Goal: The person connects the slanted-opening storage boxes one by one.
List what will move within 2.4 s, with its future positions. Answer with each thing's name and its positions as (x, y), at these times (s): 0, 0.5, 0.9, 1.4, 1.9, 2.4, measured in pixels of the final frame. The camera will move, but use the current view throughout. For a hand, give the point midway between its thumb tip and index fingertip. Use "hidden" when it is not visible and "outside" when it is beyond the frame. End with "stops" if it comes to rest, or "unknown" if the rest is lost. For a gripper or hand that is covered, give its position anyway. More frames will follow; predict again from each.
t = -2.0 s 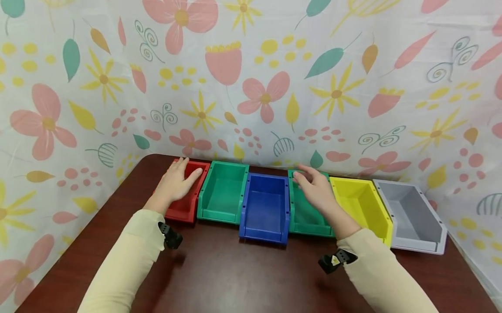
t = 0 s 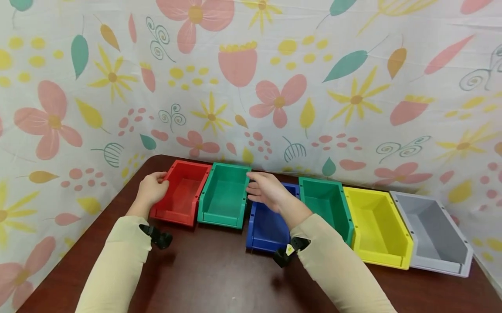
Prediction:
green storage box: (225, 196) (225, 196) (234, 194) (233, 194) (232, 190) (237, 183)
left hand: (175, 176) (178, 174) (185, 174) stops
right hand: (258, 173) (256, 174) (262, 175) (260, 180) (260, 189) (267, 176)

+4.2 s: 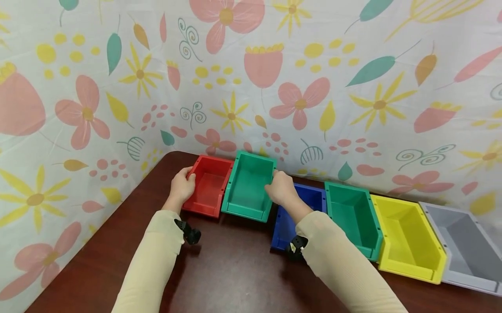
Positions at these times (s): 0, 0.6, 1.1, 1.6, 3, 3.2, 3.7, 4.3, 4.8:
right hand: (279, 176) (279, 177) (277, 171) (254, 169) (234, 175) (234, 177) (234, 180) unknown

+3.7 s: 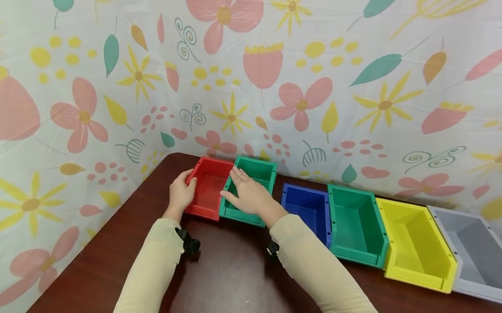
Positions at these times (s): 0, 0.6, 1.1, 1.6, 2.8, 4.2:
left hand: (202, 174) (202, 173) (202, 173) (201, 173) (203, 173) (241, 179)

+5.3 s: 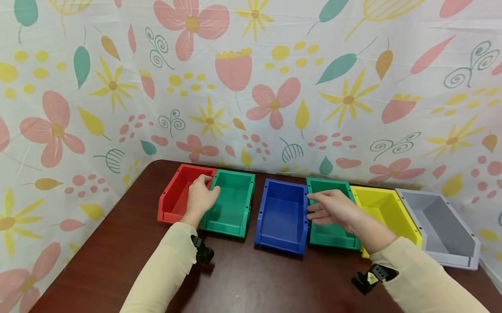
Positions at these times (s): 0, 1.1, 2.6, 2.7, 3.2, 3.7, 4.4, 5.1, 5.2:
blue storage box: (282, 216) (272, 208) (276, 201) (276, 201) (275, 199) (273, 200) (271, 194) (273, 197) (273, 198)
right hand: (317, 195) (303, 195) (308, 190) (308, 190) (307, 188) (306, 188) (305, 179) (306, 185) (306, 185)

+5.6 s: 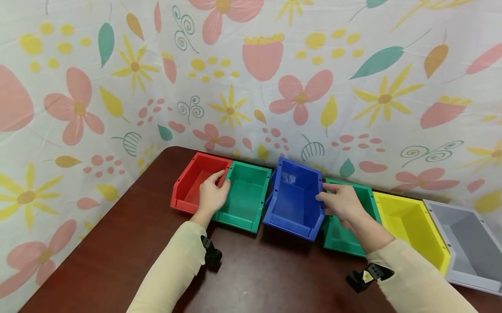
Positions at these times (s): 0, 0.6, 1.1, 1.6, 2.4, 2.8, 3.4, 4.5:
right hand: (326, 189) (327, 188) (326, 190) (326, 189) (322, 186) (314, 174) (280, 177) unknown

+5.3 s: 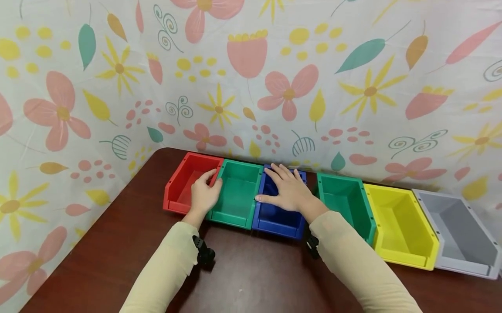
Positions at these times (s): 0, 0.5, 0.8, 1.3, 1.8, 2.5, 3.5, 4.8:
left hand: (226, 173) (226, 174) (226, 174) (228, 176) (239, 173) (270, 183) (266, 181) (263, 179)

